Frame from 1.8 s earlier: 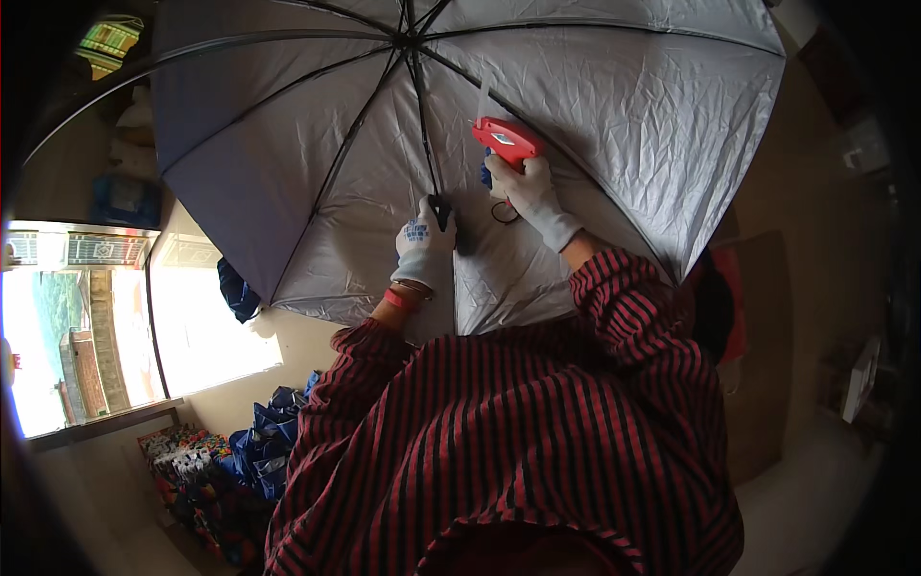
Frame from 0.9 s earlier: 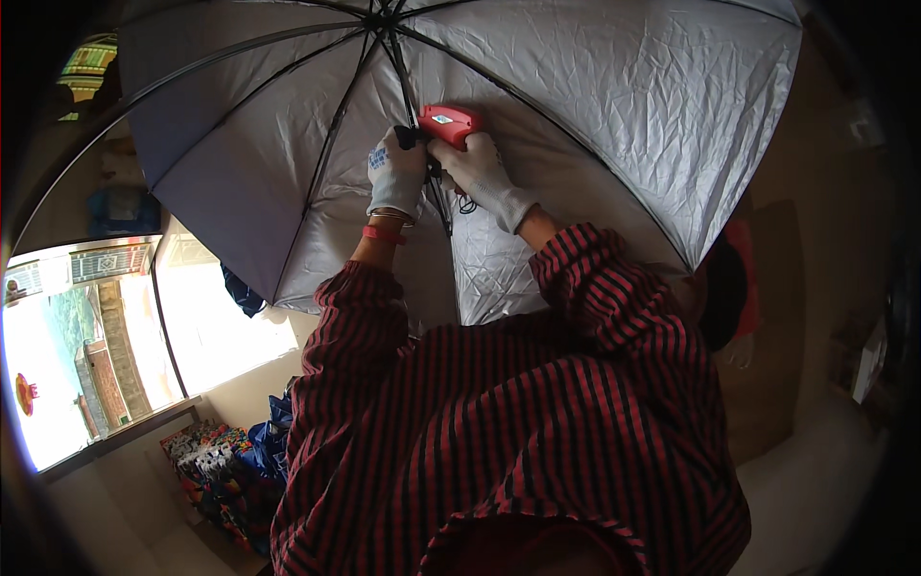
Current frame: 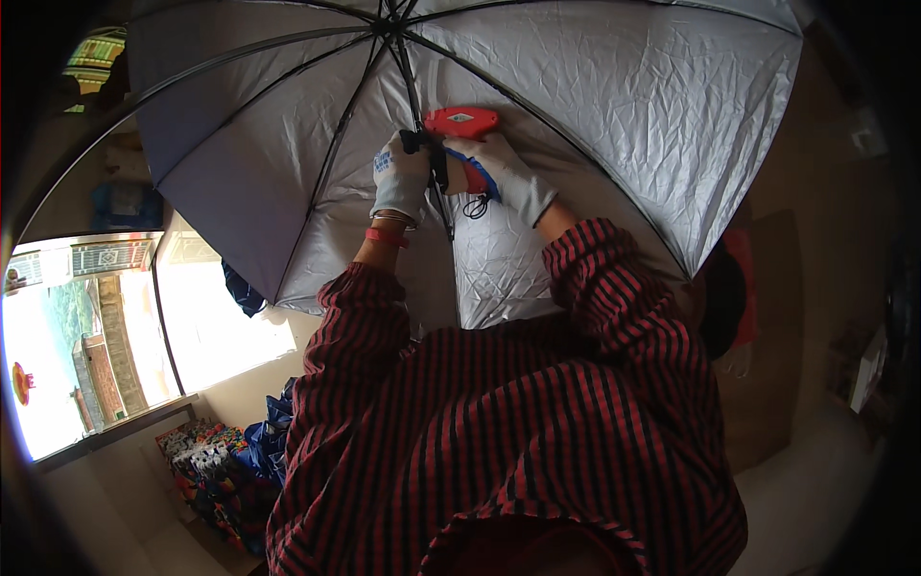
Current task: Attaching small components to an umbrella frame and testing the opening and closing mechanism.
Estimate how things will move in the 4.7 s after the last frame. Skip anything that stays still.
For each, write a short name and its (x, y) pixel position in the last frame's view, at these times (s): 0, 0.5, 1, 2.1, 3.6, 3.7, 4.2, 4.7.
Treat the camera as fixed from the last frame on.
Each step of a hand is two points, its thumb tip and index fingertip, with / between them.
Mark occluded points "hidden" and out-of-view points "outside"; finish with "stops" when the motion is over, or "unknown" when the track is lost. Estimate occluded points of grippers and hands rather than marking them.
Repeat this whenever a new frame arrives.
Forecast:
blue umbrella with silver lining: (429, 75) (422, 78) (448, 132) (448, 126) (423, 68) (424, 70) (420, 68) (418, 64)
red tagging gun: (462, 124) (452, 122) (483, 229) (485, 228) (446, 121) (445, 123) (451, 111) (449, 106)
left hand: (425, 143)/(418, 140) (427, 144)/(418, 142) (435, 193)/(426, 195) (444, 195)/(441, 202) (412, 135)/(406, 131) (411, 136)/(405, 132) (403, 131)/(406, 133) (406, 130)/(406, 132)
right hand: (447, 138)/(444, 139) (432, 137)/(433, 134) (465, 247)/(470, 254) (465, 239)/(467, 244) (429, 137)/(432, 156) (428, 140)/(431, 157) (433, 128)/(428, 131) (432, 126)/(428, 128)

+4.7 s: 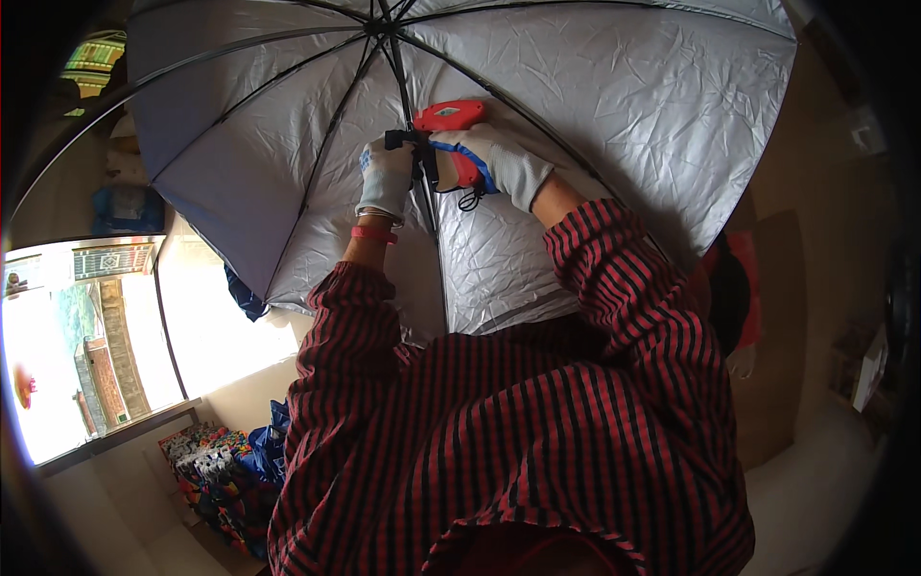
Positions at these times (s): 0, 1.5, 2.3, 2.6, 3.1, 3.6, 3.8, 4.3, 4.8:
blue umbrella with silver lining: (420, 75) (443, 135) (447, 118) (402, 106) (436, 79) (424, 78) (425, 82) (422, 81) (440, 110)
red tagging gun: (450, 117) (475, 241) (480, 230) (459, 177) (462, 128) (451, 134) (452, 132) (453, 121) (474, 158)
left hand: (409, 139)/(409, 141) (430, 199)/(426, 205) (443, 195)/(436, 198) (334, 165)/(324, 157) (425, 149)/(413, 143) (411, 149)/(408, 144) (411, 148)/(408, 145) (410, 145)/(412, 149) (427, 152)/(422, 148)
right hand: (435, 136)/(430, 137) (455, 255)/(460, 264) (464, 241)/(462, 245) (434, 201)/(439, 199) (441, 143)/(440, 153) (432, 152)/(431, 158) (432, 148)/(431, 152) (440, 164)/(433, 153) (451, 171)/(453, 176)

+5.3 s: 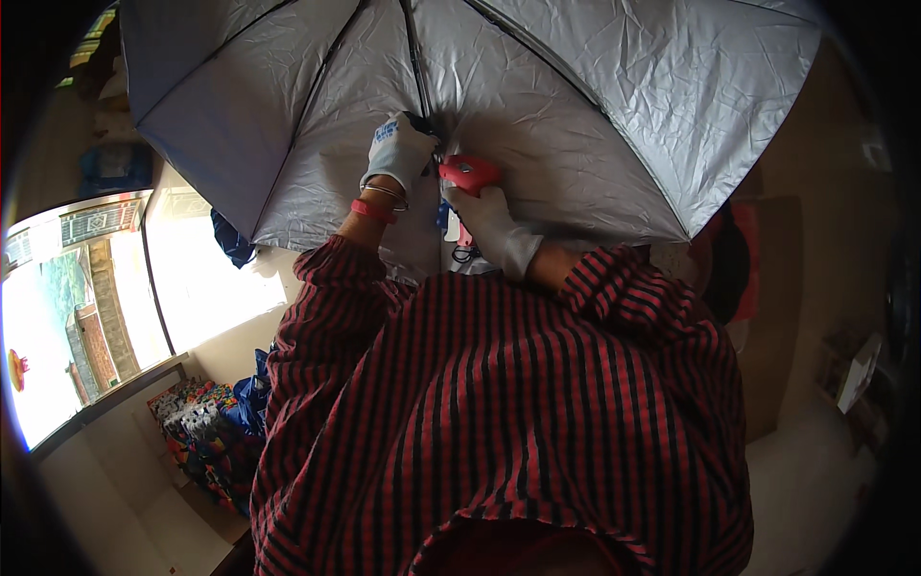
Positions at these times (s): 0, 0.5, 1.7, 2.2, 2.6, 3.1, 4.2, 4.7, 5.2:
blue umbrella with silver lining: (443, 65) (444, 67) (439, 14) (441, 10) (443, 11) (441, 7) (447, 70) (448, 65) (452, 44)
red tagging gun: (469, 174) (471, 176) (471, 58) (461, 64) (466, 61) (461, 54) (461, 180) (466, 177) (467, 166)
left hand: (433, 137)/(417, 130) (427, 130)/(421, 136) (422, 83)/(413, 70) (422, 79)/(415, 74) (424, 79)/(419, 76) (419, 78)/(412, 76) (426, 135)/(417, 135) (425, 133)/(421, 142) (431, 130)/(421, 131)
right hand: (450, 189)/(455, 199) (452, 183)/(456, 194) (450, 73)/(451, 89) (441, 77)/(442, 91) (445, 73)/(444, 76) (440, 63)/(437, 70) (441, 194)/(448, 203) (443, 191)/(447, 194) (447, 179)/(447, 184)

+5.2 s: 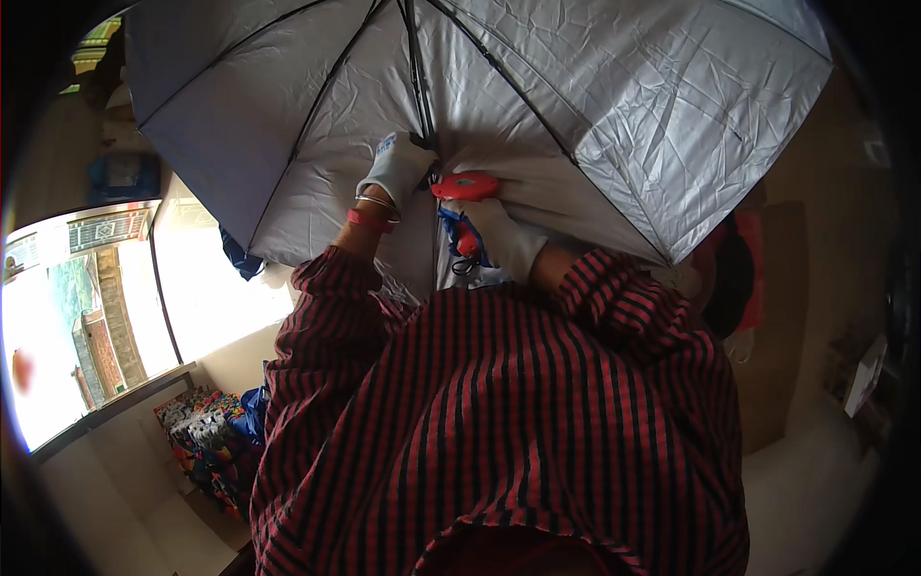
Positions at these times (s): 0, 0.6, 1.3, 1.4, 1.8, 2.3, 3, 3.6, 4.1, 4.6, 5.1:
blue umbrella with silver lining: (449, 65) (431, 36) (448, 34) (442, 32) (437, 29) (447, 28) (439, 39) (457, 95) (462, 101) (465, 69) (431, 46)
red tagging gun: (466, 187) (452, 119) (490, 112) (478, 100) (459, 88) (475, 86) (471, 86) (478, 208) (481, 202) (480, 197) (494, 116)
left hand: (430, 153)/(421, 153) (334, 128)/(302, 111) (451, 173)/(438, 154) (442, 149)/(433, 137) (418, 104)/(416, 99) (428, 102)/(427, 97) (428, 104)/(424, 108) (446, 162)/(434, 162) (447, 159)/(445, 167) (441, 154)/(432, 150) (388, 130)/(356, 112)
right hand: (446, 201)/(448, 206) (438, 137)/(448, 158) (469, 124)/(469, 138) (458, 114)/(460, 129) (439, 104)/(440, 119) (453, 101)/(454, 101) (459, 98)/(454, 102) (457, 220)/(461, 229) (459, 212)/(464, 217) (462, 209)/(458, 212) (474, 128)/(476, 136)

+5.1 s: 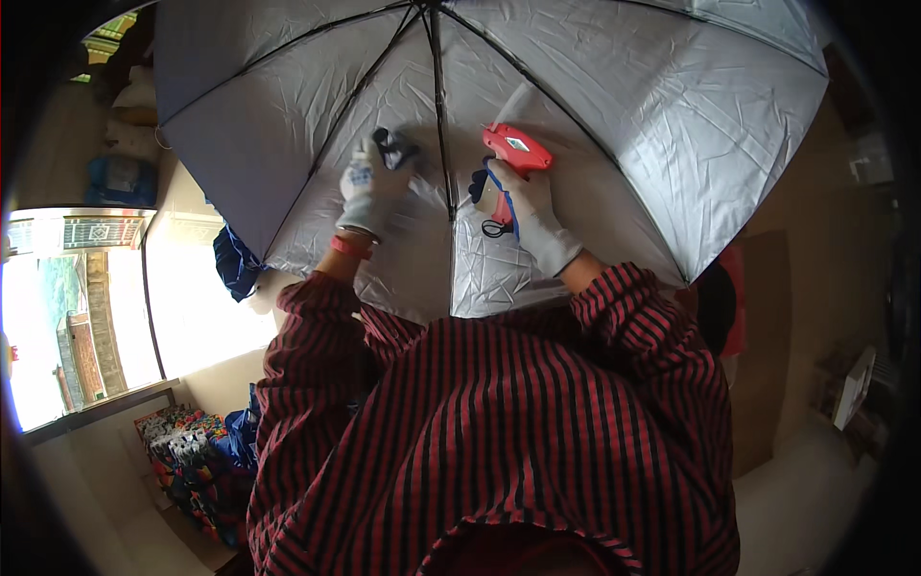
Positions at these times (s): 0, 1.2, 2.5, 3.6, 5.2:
blue umbrella with silver lining: (458, 79) (448, 52) (464, 32) hidden (309, 187)
red tagging gun: (517, 150) (810, 236) hidden (708, 218) (708, 218)
left hand: (411, 157)/(380, 136) (454, 186)/(428, 146) outside/(413, 4) unknown
right hand: (495, 160)/(495, 168) (807, 219)/(801, 204) (695, 211)/(705, 193) (626, 330)/(539, 327) (515, 251)/(512, 267)

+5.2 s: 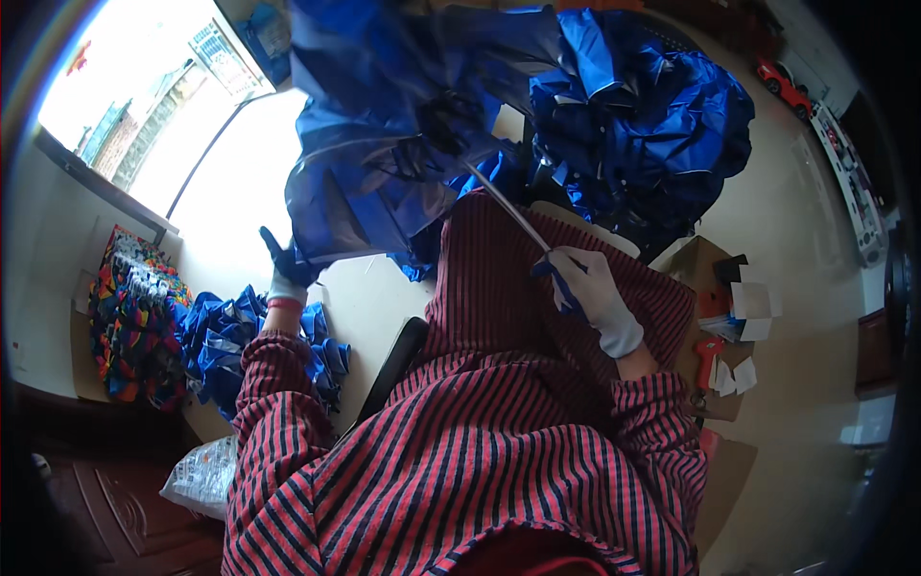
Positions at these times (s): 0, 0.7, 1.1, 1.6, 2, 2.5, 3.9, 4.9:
blue umbrella with silver lining: (410, 122) (358, 168) (468, 156) (327, 251) (292, 385) (360, 384) stops
blue umbrella with silver lining: hidden hidden (457, 190) (457, 190) (457, 190) (457, 190) (493, 104) (557, 85)
left hand: (266, 243)/(304, 226) (378, 187)/(380, 172) (428, 183)/(439, 187) (345, 287)/(342, 278) (247, 387)/(236, 403) (400, 251)/(370, 260) outside (306, 79)/(303, 50)
right hand: (543, 253)/(530, 271) (474, 293)/(475, 294) (473, 231)/(494, 177) (525, 235)/(539, 201) (564, 261)/(573, 239) (600, 280)/(612, 264) (449, 221)/(445, 215) (556, 174)/(540, 176)

